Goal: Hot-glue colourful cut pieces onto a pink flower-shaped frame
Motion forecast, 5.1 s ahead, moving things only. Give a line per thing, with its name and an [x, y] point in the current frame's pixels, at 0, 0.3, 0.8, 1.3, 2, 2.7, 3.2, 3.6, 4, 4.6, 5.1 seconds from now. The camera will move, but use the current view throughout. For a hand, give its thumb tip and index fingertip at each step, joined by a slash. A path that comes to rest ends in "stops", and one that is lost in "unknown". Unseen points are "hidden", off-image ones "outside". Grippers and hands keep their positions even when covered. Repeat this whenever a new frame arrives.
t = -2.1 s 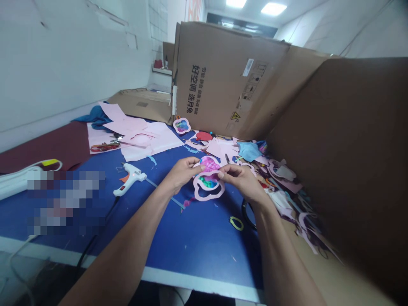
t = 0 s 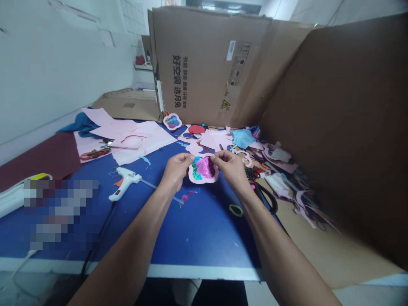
pink flower-shaped frame with colourful foil centre: [203, 168] [204, 167] [202, 168] [200, 169] [199, 172] [195, 167] [195, 168] [203, 175] [203, 174] [211, 163] [211, 162]
left hand: [200, 156]/[194, 160] [202, 156]/[198, 161] [200, 156]/[197, 161] [201, 156]/[199, 159] [203, 159]/[198, 160] [197, 153]/[192, 155] [198, 155]/[194, 156] [207, 161]/[203, 164] [205, 157]/[201, 163] [216, 174]/[210, 173] [221, 177]/[216, 172]
right hand: [210, 156]/[213, 161] [211, 155]/[213, 160] [210, 157]/[212, 159] [207, 159]/[212, 153] [206, 159]/[208, 155] [201, 162]/[206, 169] [201, 161]/[205, 166] [204, 159]/[205, 163] [205, 157]/[207, 164] [219, 149]/[218, 155] [220, 148]/[219, 153]

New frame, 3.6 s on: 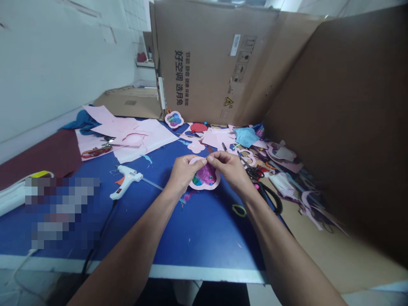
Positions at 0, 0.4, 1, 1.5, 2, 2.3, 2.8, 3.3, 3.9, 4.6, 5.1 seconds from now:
pink flower-shaped frame with colourful foil centre: [205, 174] [206, 173] [214, 162] [214, 160] [215, 159] [214, 161] [213, 164] [211, 167] [209, 170] [207, 174] [200, 165]
left hand: [210, 160]/[205, 162] [208, 155]/[204, 162] [219, 173]/[213, 172] [224, 176]/[219, 171] [221, 166]/[215, 165] [211, 157]/[207, 162] [215, 160]/[209, 165] [213, 157]/[209, 164] [199, 144]/[204, 157] [211, 160]/[207, 161] [199, 152]/[195, 154]
right hand: [207, 157]/[208, 162] [208, 155]/[210, 162] [222, 147]/[222, 153] [224, 146]/[223, 151] [224, 146]/[223, 151] [222, 147]/[221, 153] [218, 149]/[217, 155] [214, 152]/[215, 157] [211, 154]/[213, 160] [206, 157]/[209, 163] [206, 158]/[209, 167]

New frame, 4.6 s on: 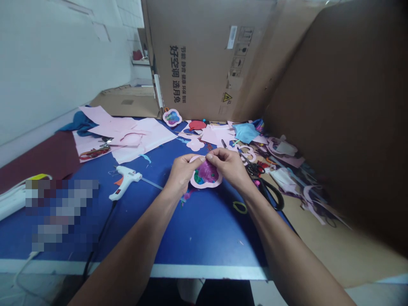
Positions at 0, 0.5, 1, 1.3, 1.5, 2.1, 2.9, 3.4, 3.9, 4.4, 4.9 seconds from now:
pink flower-shaped frame with colourful foil centre: [207, 172] [198, 163] [195, 160] [194, 159] [194, 159] [194, 159] [193, 159] [196, 162] [201, 169] [205, 171] [204, 172]
left hand: [210, 158]/[206, 159] [197, 149]/[194, 152] [193, 146]/[190, 149] [190, 145]/[187, 148] [191, 145]/[188, 147] [190, 146]/[189, 148] [190, 144]/[187, 149] [195, 148]/[193, 151] [204, 155]/[201, 157] [210, 162]/[205, 160] [208, 160]/[204, 161]
right hand: [205, 154]/[207, 160] [204, 156]/[208, 164] [202, 160]/[207, 166] [200, 164]/[206, 170] [200, 163]/[206, 170] [201, 164]/[207, 170] [200, 164]/[205, 169] [202, 160]/[206, 165] [204, 156]/[205, 158] [205, 156]/[208, 161] [204, 157]/[207, 162]

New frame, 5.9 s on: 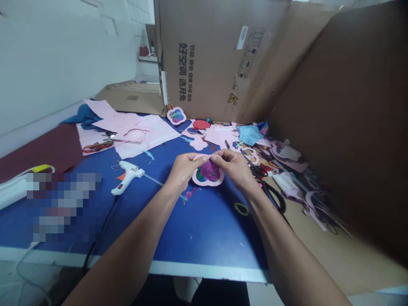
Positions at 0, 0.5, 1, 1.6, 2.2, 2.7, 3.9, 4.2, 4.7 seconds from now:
pink flower-shaped frame with colourful foil centre: [208, 171] [208, 171] [207, 173] [210, 168] [212, 165] [216, 159] [215, 161] [210, 166] [208, 171]
left hand: [212, 157]/[209, 159] [211, 156]/[209, 158] [211, 158]/[208, 159] [206, 147]/[203, 158] [211, 154]/[206, 161] [221, 166]/[215, 163] [217, 160]/[210, 152] [213, 158]/[208, 154] [211, 159]/[208, 159]
right hand: [209, 156]/[211, 160] [210, 156]/[212, 161] [208, 159]/[211, 163] [212, 156]/[215, 161] [216, 152]/[218, 158] [222, 148]/[224, 154] [219, 148]/[220, 155] [213, 153]/[215, 159] [208, 156]/[211, 162]

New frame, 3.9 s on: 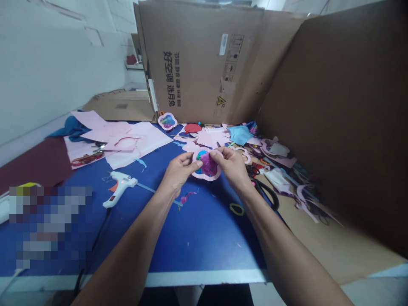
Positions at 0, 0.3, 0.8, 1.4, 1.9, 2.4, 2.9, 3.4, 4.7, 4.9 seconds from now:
pink flower-shaped frame with colourful foil centre: [207, 164] [203, 170] [200, 175] [195, 183] [194, 172] [182, 159] [182, 164] [182, 163] [197, 153] [189, 154]
white hot glue gun: [121, 184] [121, 184] [121, 184] [121, 184] [121, 184] [121, 184] [121, 184] [121, 184] [181, 195] [183, 194]
left hand: [208, 163]/[202, 156] [204, 162]/[200, 158] [203, 163]/[200, 163] [199, 171]/[199, 173] [195, 158]/[193, 161] [181, 164]/[178, 158] [177, 162]/[180, 160] [176, 160]/[180, 161] [169, 208]/[170, 211] [171, 200]/[168, 196]
right hand: [210, 151]/[212, 158] [203, 157]/[206, 163] [199, 160]/[203, 166] [197, 172]/[201, 176] [200, 164]/[204, 168] [190, 157]/[195, 161] [190, 163]/[193, 164] [192, 162]/[195, 164] [204, 153]/[208, 156] [197, 153]/[201, 155]

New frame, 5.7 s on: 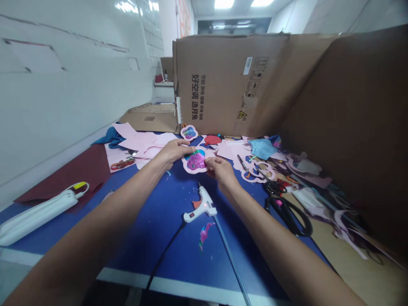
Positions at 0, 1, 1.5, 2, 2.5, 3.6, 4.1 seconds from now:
pink flower-shaped frame with colourful foil centre: [196, 161] [192, 166] [194, 176] [195, 176] [194, 175] [195, 174] [192, 173]
left hand: [197, 152]/[193, 146] [194, 151]/[195, 152] [187, 172]/[199, 172] [187, 176]/[192, 181] [187, 176]/[193, 180] [188, 178]/[197, 179] [180, 174]/[178, 174]
right hand: [202, 160]/[206, 164] [200, 164]/[201, 167] [197, 170]/[199, 170] [197, 171]/[199, 169] [197, 171]/[199, 170] [208, 172]/[197, 171] [208, 172]/[198, 173]

